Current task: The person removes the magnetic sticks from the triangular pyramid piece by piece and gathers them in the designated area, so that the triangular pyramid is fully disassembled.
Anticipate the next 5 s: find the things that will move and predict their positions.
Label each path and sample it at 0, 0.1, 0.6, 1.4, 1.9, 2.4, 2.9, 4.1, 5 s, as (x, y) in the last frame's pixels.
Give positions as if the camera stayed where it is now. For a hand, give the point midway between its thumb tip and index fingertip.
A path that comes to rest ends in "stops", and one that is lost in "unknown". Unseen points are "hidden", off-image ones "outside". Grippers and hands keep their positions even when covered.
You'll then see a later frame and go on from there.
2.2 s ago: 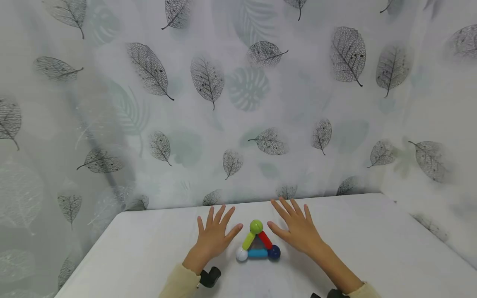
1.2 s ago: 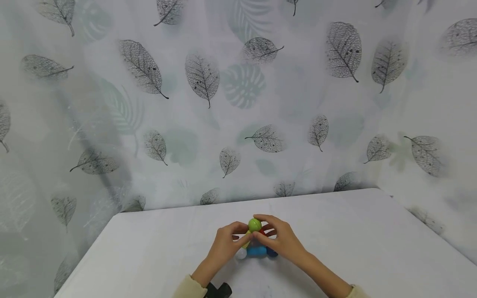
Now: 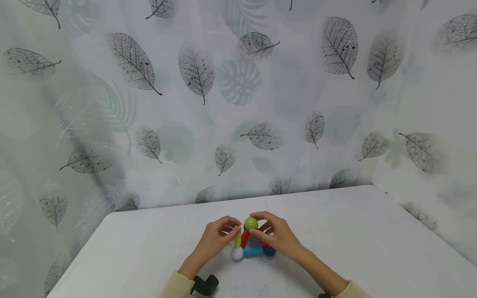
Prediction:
magnetic stick and ball structure: (252, 246) (252, 245) (252, 245) (252, 245) (252, 245) (252, 244) (251, 242) (247, 239) (233, 245)
green magnetic ball: (250, 224) (251, 225) (251, 224) (251, 224) (251, 224) (258, 220) (265, 215) (274, 225) (260, 240)
red magnetic stick: hidden hidden hidden hidden hidden (253, 225) (256, 222) (260, 224) (247, 235)
red magnetic stick: (262, 241) (262, 241) (262, 241) (262, 241) (262, 241) (264, 237) (266, 233) (267, 236) (248, 248)
dark blue magnetic ball: hidden hidden hidden hidden (248, 226) (248, 226) (248, 225) (246, 223) (236, 226)
left hand: (243, 227) (241, 226) (234, 228) (242, 238) (246, 242) (246, 242) (244, 241) (239, 236) (248, 239)

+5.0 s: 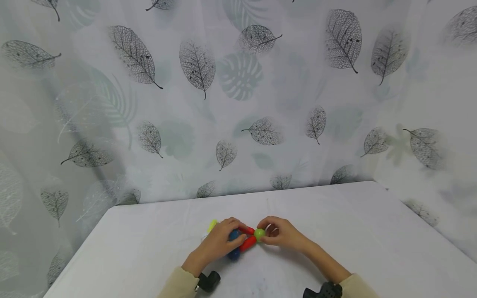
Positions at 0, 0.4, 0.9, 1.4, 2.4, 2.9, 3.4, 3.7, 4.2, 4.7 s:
magnetic stick and ball structure: (234, 240) (226, 239) (225, 238) (225, 239) (222, 241) (218, 242) (218, 242) (218, 242) (222, 245) (221, 246)
green magnetic ball: (260, 235) (257, 237) (257, 237) (256, 239) (256, 244) (255, 245) (264, 232) (268, 227) (284, 216) (288, 214)
red magnetic stick: (247, 230) (246, 231) (244, 231) (245, 234) (244, 237) (243, 238) (242, 237) stops
red magnetic stick: (248, 243) (244, 244) (245, 250) (242, 253) (240, 258) stops
dark blue magnetic ball: (236, 221) (231, 223) (231, 224) (231, 223) hidden hidden hidden hidden (227, 229) (227, 229)
left hand: (249, 235) (251, 244) (252, 249) (251, 241) (250, 240) (249, 240) (246, 238) (245, 237) (238, 227) (234, 232)
right hand: (261, 235) (257, 239) (258, 238) (257, 239) (255, 245) (256, 245) (263, 231) (268, 227) (284, 215) (289, 212)

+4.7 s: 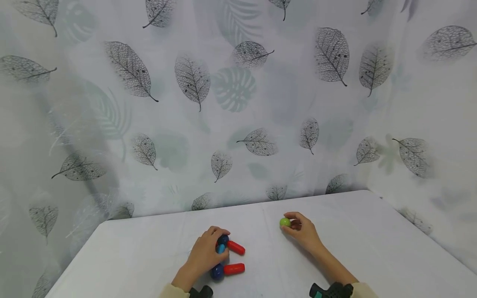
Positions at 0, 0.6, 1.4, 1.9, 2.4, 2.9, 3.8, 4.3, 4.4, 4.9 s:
magnetic stick and ball structure: (217, 258) (219, 261) (222, 266) (226, 264) (226, 265) (229, 269) stops
red magnetic stick: (236, 248) (236, 248) (242, 243) (247, 240) (247, 241) (252, 248) (256, 250) (263, 252) (264, 252) (273, 236)
red magnetic stick: (234, 269) (237, 270) (242, 273) (245, 273) (245, 273) (246, 281) (246, 286) stops
dark blue magnetic ball: (223, 240) (221, 242) (226, 244) (230, 239) (231, 240) (236, 245) (238, 250) stops
left hand: (230, 244) (230, 245) (235, 243) (239, 239) (240, 240) (245, 246) (247, 251) stops
right hand: (286, 222) (285, 222) (284, 213) (271, 221) (257, 237) (256, 249) (258, 252) (266, 253) (267, 253) (276, 238)

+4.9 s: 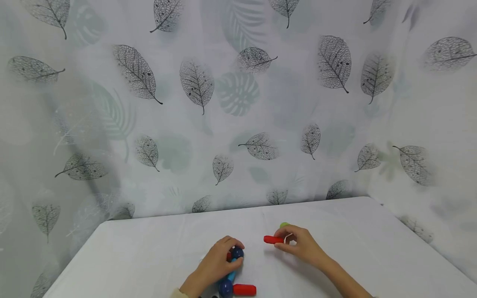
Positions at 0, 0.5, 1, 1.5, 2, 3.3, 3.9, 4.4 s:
red magnetic stick: (274, 240) (284, 231) (297, 226) (304, 229) stops
red magnetic stick: (244, 290) (245, 290) (245, 289) (245, 289) (245, 291) (251, 279) (250, 279) (257, 273)
left hand: (245, 254) (245, 254) (246, 255) (246, 255) (246, 255) (234, 249) (243, 276) (246, 279)
right hand: (276, 242) (286, 233) (300, 229) (307, 231) (308, 229) (309, 227) (297, 227) (285, 236)

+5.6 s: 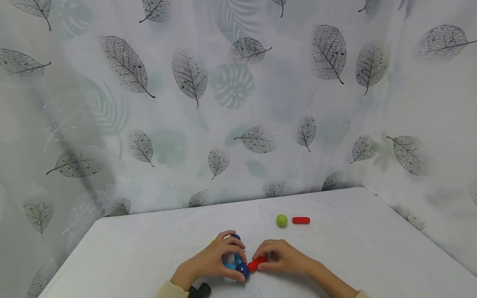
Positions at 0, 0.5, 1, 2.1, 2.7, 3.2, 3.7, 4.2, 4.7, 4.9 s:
red magnetic stick: (256, 264) (256, 263) (259, 262) (290, 246) (302, 236) (305, 232) stops
dark blue magnetic ball: (236, 238) (235, 238) (235, 238) (233, 239) (234, 238) (233, 238) (235, 239) (235, 240) (245, 244) (253, 251)
left hand: (247, 271) (247, 270) (247, 270) (246, 271) (246, 271) (246, 270) (246, 261) (233, 248) (239, 251) (245, 255)
right hand: (258, 265) (258, 265) (260, 263) (292, 247) (305, 237) (308, 233) (308, 233) (309, 231) (301, 235) (293, 242)

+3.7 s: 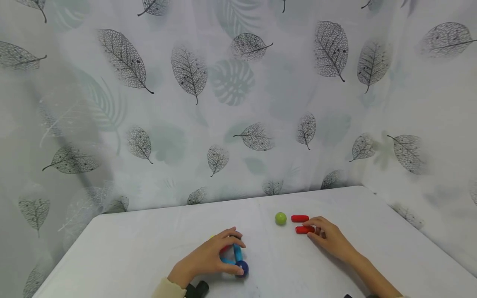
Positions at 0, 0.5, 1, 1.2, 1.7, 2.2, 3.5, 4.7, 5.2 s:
magnetic stick and ball structure: (232, 257) (230, 256) (235, 261) (238, 265) (247, 275) stops
dark blue magnetic ball: (235, 237) (234, 238) (244, 242) (252, 249) (263, 263) (267, 268) (268, 266) (281, 244) (284, 236)
left hand: (245, 259) (232, 246) (238, 249) (244, 253) (255, 264) (261, 268) (263, 280) stops
right hand: (307, 231) (308, 229) (300, 233) (292, 240) (275, 262) (268, 268) (268, 267) (281, 246) (283, 236)

